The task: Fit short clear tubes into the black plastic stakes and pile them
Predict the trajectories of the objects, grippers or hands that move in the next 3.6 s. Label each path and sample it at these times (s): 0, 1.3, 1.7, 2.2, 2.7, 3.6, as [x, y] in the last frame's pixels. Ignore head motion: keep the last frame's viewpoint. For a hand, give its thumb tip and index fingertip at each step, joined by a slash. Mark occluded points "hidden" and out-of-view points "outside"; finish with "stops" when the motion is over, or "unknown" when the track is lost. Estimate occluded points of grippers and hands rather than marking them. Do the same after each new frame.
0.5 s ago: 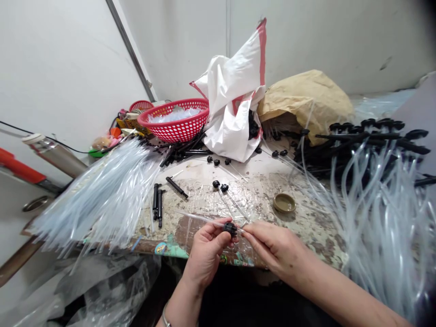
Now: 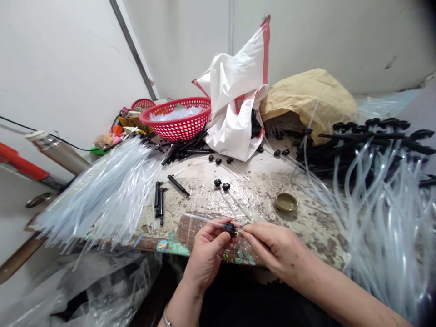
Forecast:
black round connector with short tube: [230, 229] [201, 230] [202, 232] [208, 229] [219, 234] [223, 230]
black plastic stake: [178, 186] [172, 186] [179, 174] [316, 192] [325, 209] [285, 261]
long clear tube: [241, 232] [223, 249] [222, 245] [241, 257] [259, 262] [265, 239]
left hand: [230, 234]/[229, 221] [205, 232]/[206, 224] [206, 239]/[202, 228] [211, 231]/[208, 221] [224, 239]/[217, 226] [222, 233]/[218, 221]
right hand: [247, 237]/[244, 247] [173, 187]/[175, 185] [179, 178]/[174, 167] [293, 185]/[288, 185] [300, 196]/[297, 197] [258, 232]/[251, 232]

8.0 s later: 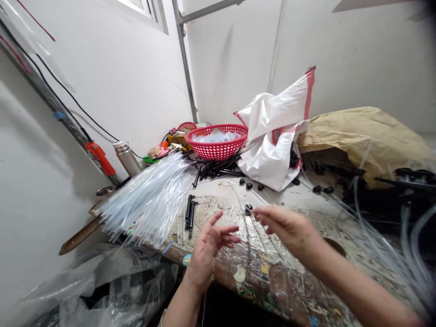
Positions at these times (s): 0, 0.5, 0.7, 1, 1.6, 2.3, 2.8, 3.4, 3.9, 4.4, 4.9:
black round connector with short tube: [249, 208] hidden hidden hidden [267, 245] [256, 237] [254, 238] [259, 245] [261, 247] [262, 259] [262, 254]
black plastic stake: [192, 219] [192, 219] [192, 219] [192, 219] [192, 219] [192, 219] [192, 219] [192, 219] [192, 219] [192, 219] [196, 206]
long clear tube: [243, 211] [302, 218] [333, 222] [374, 227] outside [287, 246] [275, 245] [269, 248] [270, 249] hidden hidden
left hand: [215, 226]/[221, 213] [247, 216]/[255, 202] [252, 213]/[257, 211] [245, 210]/[244, 206] [268, 243]/[268, 235] [256, 238]/[254, 229] [253, 239]/[251, 230] [261, 247]/[259, 236] [262, 250]/[261, 239] [272, 267]/[268, 259] unknown

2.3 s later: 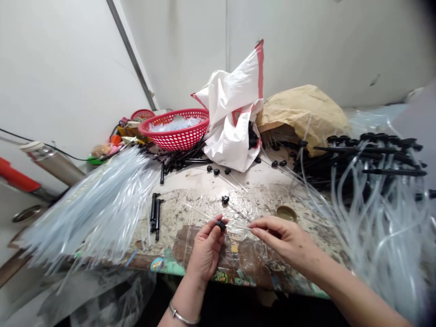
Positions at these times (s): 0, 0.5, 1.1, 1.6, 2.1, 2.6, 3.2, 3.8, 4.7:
black round connector with short tube: [221, 225] [219, 227] [224, 233] [226, 234] [227, 246] [227, 240] [227, 235] [224, 229] [216, 227]
black plastic stake: [158, 219] [158, 219] [158, 219] [158, 219] [158, 219] [159, 207] [314, 216] [331, 233] [261, 256]
long clear tube: [247, 228] [237, 230] [233, 234] [233, 235] hidden hidden [306, 252] [335, 268] hidden
left hand: [220, 227]/[219, 217] [217, 229]/[217, 219] [224, 236]/[223, 224] [225, 238]/[225, 226] [235, 252]/[233, 243] unknown
right hand: [256, 231]/[250, 232] [244, 231]/[237, 232] [235, 235]/[231, 240] [234, 237]/[230, 244] [171, 210]/[170, 212] [159, 209]/[158, 204] [281, 192]/[282, 194] [302, 205]/[299, 206] [238, 228]/[239, 230]

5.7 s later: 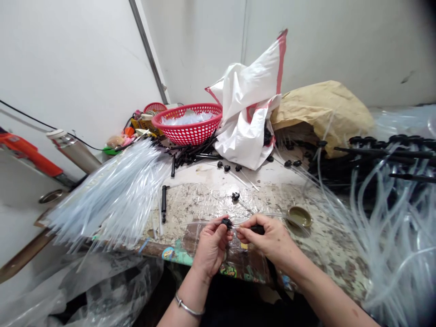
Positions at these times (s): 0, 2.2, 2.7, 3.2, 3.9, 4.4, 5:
black round connector with short tube: [235, 196] [235, 196] [235, 196] [232, 205] [226, 219] stops
black plastic stake: [164, 203] [164, 203] [186, 201] [194, 207] stops
left hand: [228, 225]/[226, 217] [167, 209]/[166, 200] [181, 209]/[181, 203] [238, 224]/[242, 213] [224, 214]/[226, 210] [223, 215]/[225, 211] [210, 213]/[218, 214]

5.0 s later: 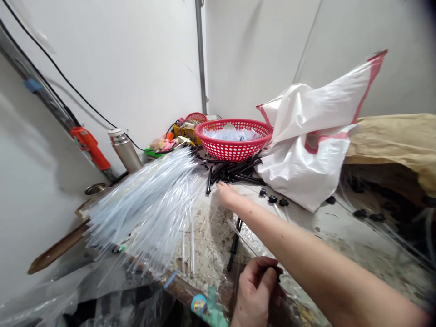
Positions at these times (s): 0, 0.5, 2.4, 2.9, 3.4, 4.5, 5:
black round connector with short tube: [277, 271] [274, 268] [278, 268] [283, 272] [290, 282] [301, 284] [296, 288]
long clear tube: hidden [202, 185] [275, 155] hidden hidden hidden outside
left hand: [272, 270]/[275, 268] [266, 263]/[271, 262] [281, 270]/[280, 261] [299, 295]/[287, 265] [312, 309]/[298, 276] [321, 308]/[304, 279] [312, 306]/[297, 279]
right hand: [215, 197]/[216, 191] [216, 186]/[216, 186] [282, 137]/[277, 144] unknown

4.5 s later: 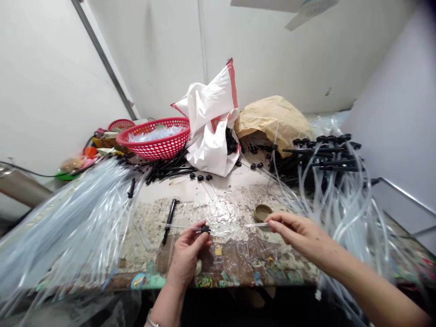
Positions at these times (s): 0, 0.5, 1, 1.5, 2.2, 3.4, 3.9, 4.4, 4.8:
black plastic stake: [169, 221] [169, 221] [169, 221] [169, 221] [169, 221] [295, 220] [295, 232] [245, 259] [241, 258]
long clear tube: [307, 250] [269, 280] [263, 282] [264, 290] [245, 260] [260, 276] [262, 281] [240, 280] hidden
left hand: [206, 235]/[204, 224] [198, 236]/[197, 226] [198, 238]/[198, 227] [204, 241]/[203, 230] [204, 239]/[203, 231] [206, 238]/[206, 228] [205, 236]/[204, 226] [199, 234]/[200, 227] [197, 232]/[201, 229]
right hand: [270, 222]/[265, 228] [229, 234]/[226, 237] [223, 236]/[218, 236] [218, 239]/[214, 243] [206, 220]/[206, 225] [265, 200]/[266, 205] [269, 204]/[267, 205] [222, 230]/[222, 232] [221, 231]/[221, 233]

